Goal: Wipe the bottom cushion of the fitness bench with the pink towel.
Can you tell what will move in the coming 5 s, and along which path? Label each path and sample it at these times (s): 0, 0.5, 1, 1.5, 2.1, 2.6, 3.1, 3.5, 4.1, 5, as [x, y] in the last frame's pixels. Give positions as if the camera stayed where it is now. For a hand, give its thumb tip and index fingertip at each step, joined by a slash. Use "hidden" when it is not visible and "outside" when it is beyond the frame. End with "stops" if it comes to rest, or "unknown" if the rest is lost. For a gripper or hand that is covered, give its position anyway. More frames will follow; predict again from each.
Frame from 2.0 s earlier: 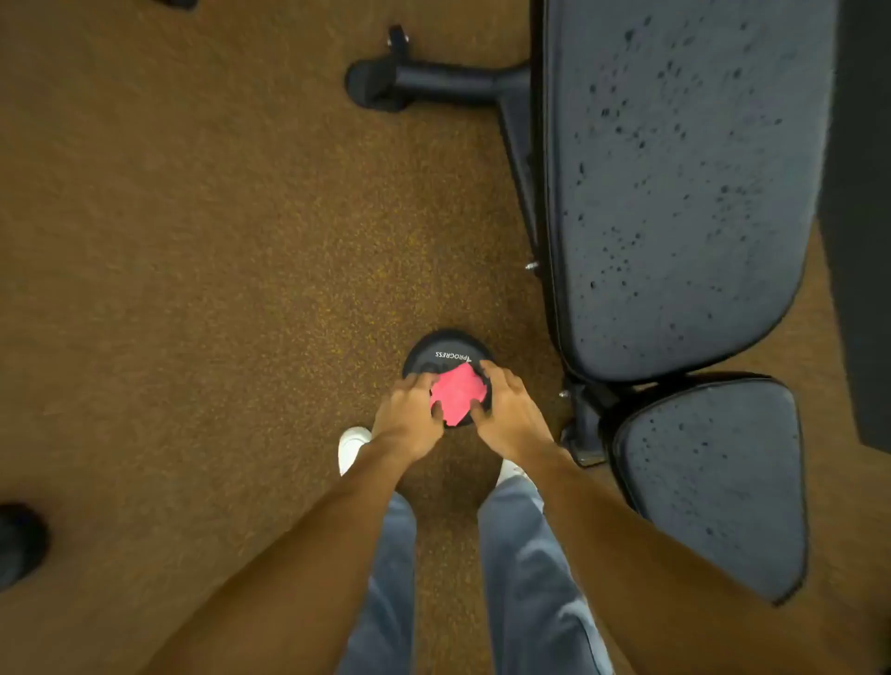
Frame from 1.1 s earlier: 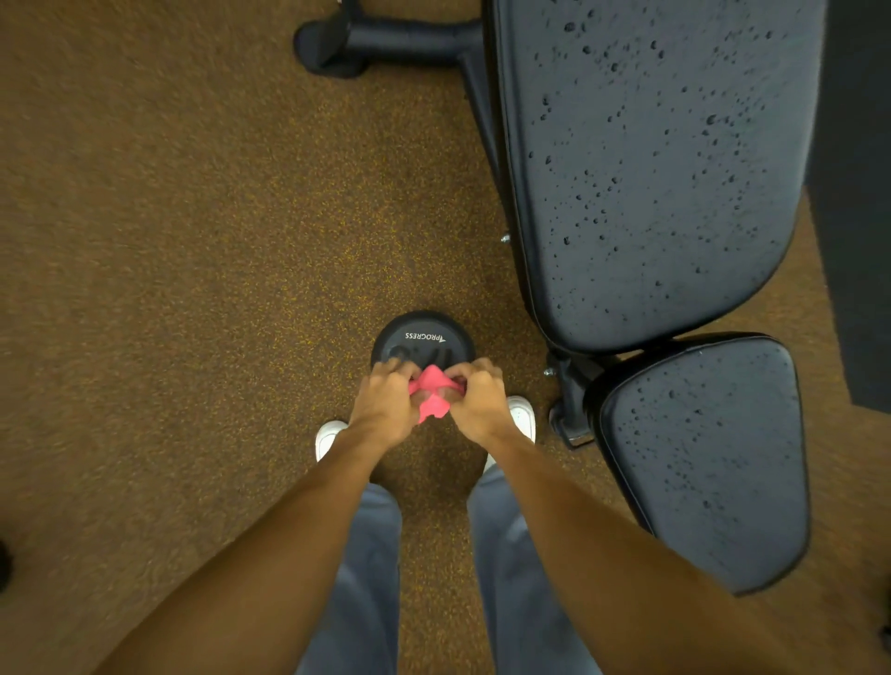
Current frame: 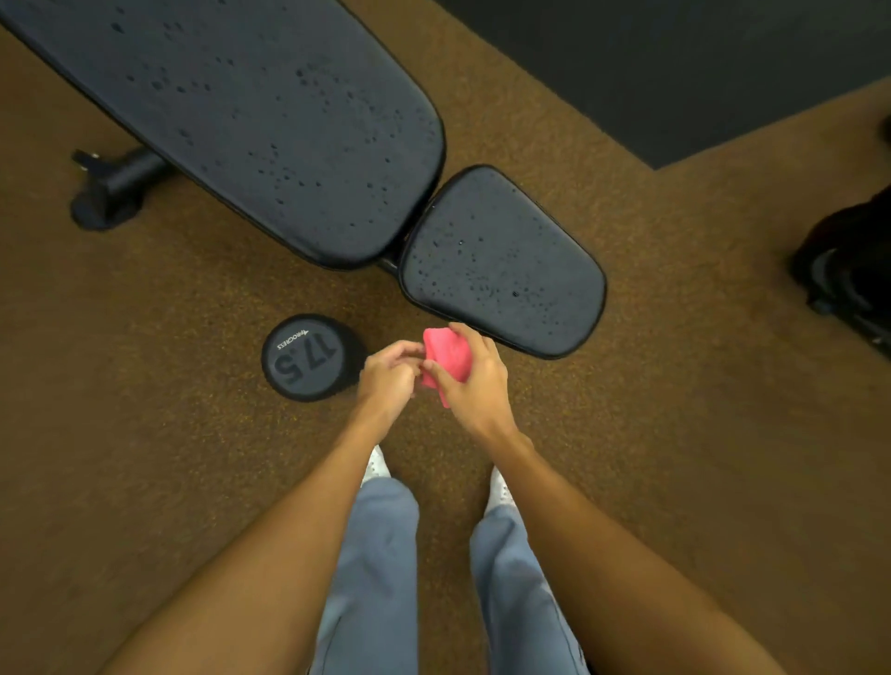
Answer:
pink towel: [447, 360] [547, 356] [535, 331] [528, 322] [532, 337] [535, 329] [530, 325] [542, 303] [528, 304] [535, 308]
left hand: [412, 374]/[431, 357] [493, 348]/[513, 335] [496, 277]/[494, 245] [499, 265]/[499, 235] [497, 263]/[500, 228] stops
right hand: [428, 362]/[452, 325] [533, 368]/[555, 334] [525, 340]/[533, 316] [519, 329]/[528, 310] [533, 346]/[537, 320] [533, 339]/[538, 312] [529, 335]/[533, 307] [537, 311]/[546, 286] [522, 313]/[526, 287] [526, 313]/[535, 285]

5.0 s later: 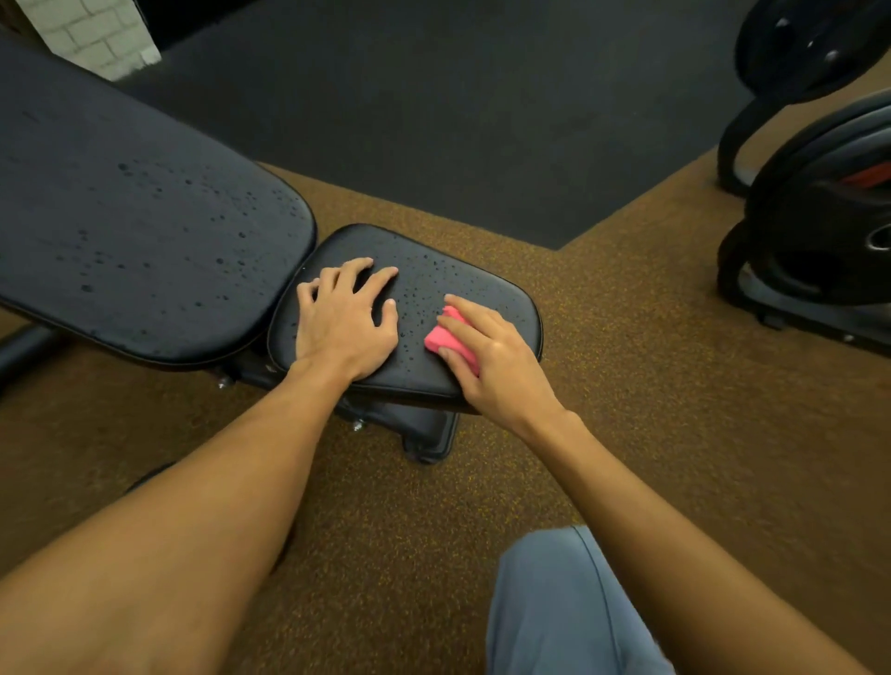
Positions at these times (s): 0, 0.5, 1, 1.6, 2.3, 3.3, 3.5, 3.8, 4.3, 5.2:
pink towel: [452, 338] [462, 338] [497, 326] [487, 339] [503, 304] [474, 295] [496, 305] [462, 295] [462, 310] [446, 298]
left hand: [388, 302]/[388, 269] [391, 301]/[386, 270] [399, 291]/[389, 263] [397, 290]/[389, 263] [396, 289]/[388, 263] [397, 290]/[387, 262] [396, 290]/[388, 263] [396, 290]/[388, 263] [394, 293]/[387, 263] [377, 289]/[371, 261]
right hand: [441, 346]/[443, 313] [453, 344]/[457, 316] [486, 330]/[493, 304] [478, 346]/[476, 318] [491, 307]/[498, 287] [464, 302]/[470, 279] [484, 311]/[490, 290] [454, 303]/[458, 280] [454, 319]/[455, 291] [435, 304]/[440, 278]

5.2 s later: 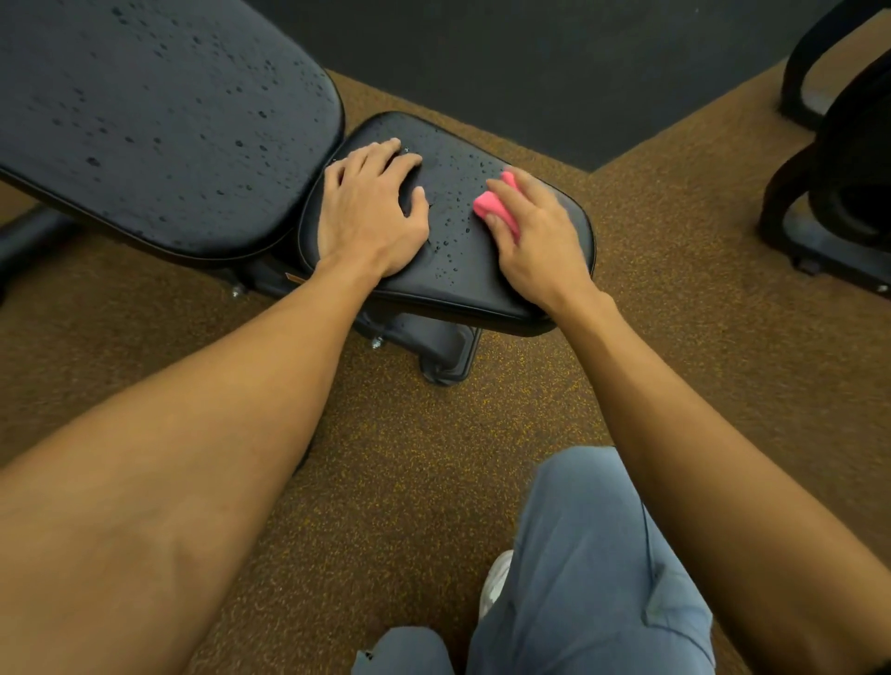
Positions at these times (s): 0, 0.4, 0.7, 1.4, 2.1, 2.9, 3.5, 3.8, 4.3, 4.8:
pink towel: [496, 205] [496, 200] [500, 210] [468, 217] [515, 202] [500, 196] [514, 200] [503, 182] [491, 167] [470, 168]
left hand: [418, 188]/[411, 156] [418, 188]/[411, 156] [418, 187]/[411, 154] [417, 187]/[412, 153] [416, 182]/[412, 148] [415, 181]/[412, 149] [406, 180]/[398, 153] [400, 173]/[392, 140] stops
right hand: [484, 209]/[489, 181] [485, 206]/[492, 181] [490, 218]/[492, 193] [459, 229]/[458, 197] [503, 209]/[504, 187] [489, 204]/[489, 178] [504, 206]/[511, 178] [492, 188]/[500, 162] [482, 171]/[489, 148] [462, 170]/[473, 139]

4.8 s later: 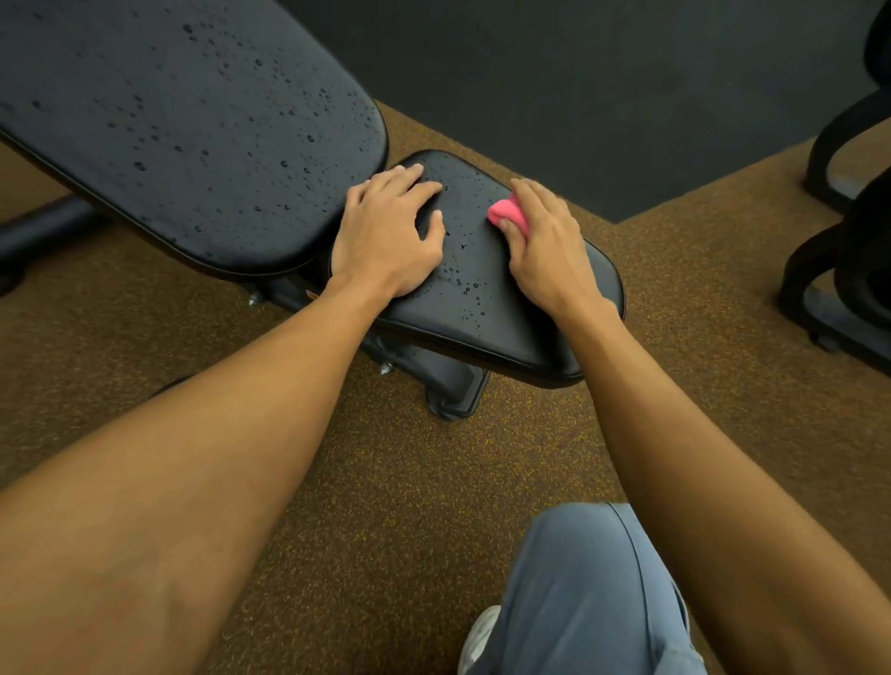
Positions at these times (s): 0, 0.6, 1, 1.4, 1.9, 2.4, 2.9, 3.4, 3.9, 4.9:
pink towel: [508, 213] [497, 223] [488, 217] [494, 201] [478, 203] [465, 232] [475, 259] [501, 273] [457, 261] [466, 286]
left hand: [436, 209]/[432, 179] [436, 210]/[432, 180] [436, 209]/[432, 179] [432, 208]/[432, 179] [429, 206]/[429, 180] [421, 206]/[423, 180] [416, 205]/[417, 179] [412, 213]/[412, 188] [402, 216]/[408, 193] [402, 219]/[408, 196]
right hand: [500, 215]/[514, 185] [492, 226]/[496, 201] [482, 221]/[486, 195] [485, 202]/[489, 177] [466, 203]/[467, 182] [455, 238]/[451, 211] [464, 268]/[457, 240] [488, 277]/[482, 252] [445, 269]/[439, 245] [453, 293]/[446, 263]

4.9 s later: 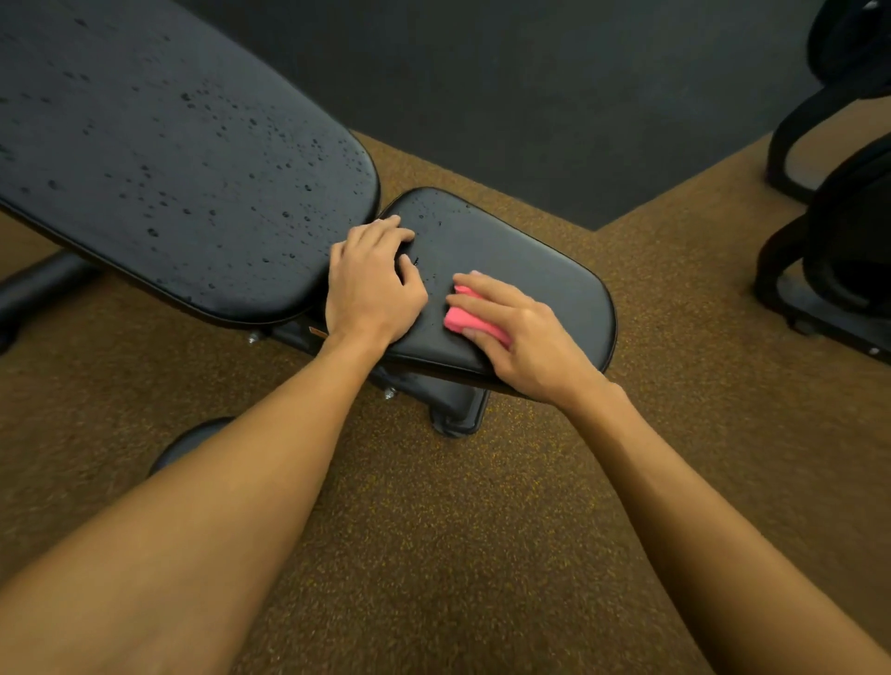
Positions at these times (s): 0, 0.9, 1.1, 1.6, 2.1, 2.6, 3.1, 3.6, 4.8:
pink towel: [471, 317] [460, 335] [496, 353] [492, 340] [468, 325] [464, 298] [457, 283] [461, 313] [384, 297]
left hand: [403, 258]/[406, 235] [400, 257]/[404, 237] [398, 258]/[404, 238] [395, 261]/[400, 237] [389, 250]/[381, 228] [382, 251]/[382, 229] [378, 251]/[383, 229] [357, 268]/[356, 244] [341, 284]/[349, 260]
right hand: [459, 326]/[449, 298] [458, 346]/[442, 316] [493, 364]/[473, 330] [485, 350]/[475, 315] [463, 333]/[450, 301] [459, 305]/[449, 278] [455, 291]/[446, 263] [458, 322]/[446, 288] [381, 304]/[374, 277]

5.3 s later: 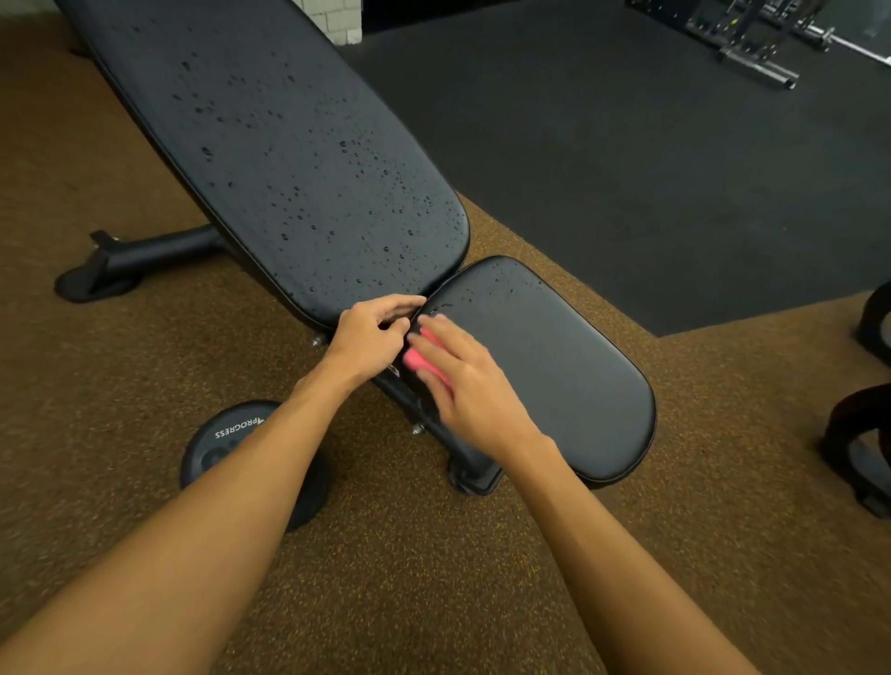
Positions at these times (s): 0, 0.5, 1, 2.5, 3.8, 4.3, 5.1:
pink towel: [423, 358] [422, 350] [426, 323] [477, 290] [439, 292] [454, 304] [484, 280]
left hand: [402, 323]/[423, 301] [388, 326]/[416, 302] [388, 329]/[414, 302] [434, 293]/[441, 283] [404, 276]/[420, 277] [409, 274]/[427, 281] [444, 278]/[444, 284]
right hand: [420, 364]/[414, 336] [419, 357]/[419, 325] [426, 330]/[429, 303] [474, 296]/[476, 277] [437, 295]/[431, 283] [449, 307]/[445, 291] [483, 285]/[479, 270]

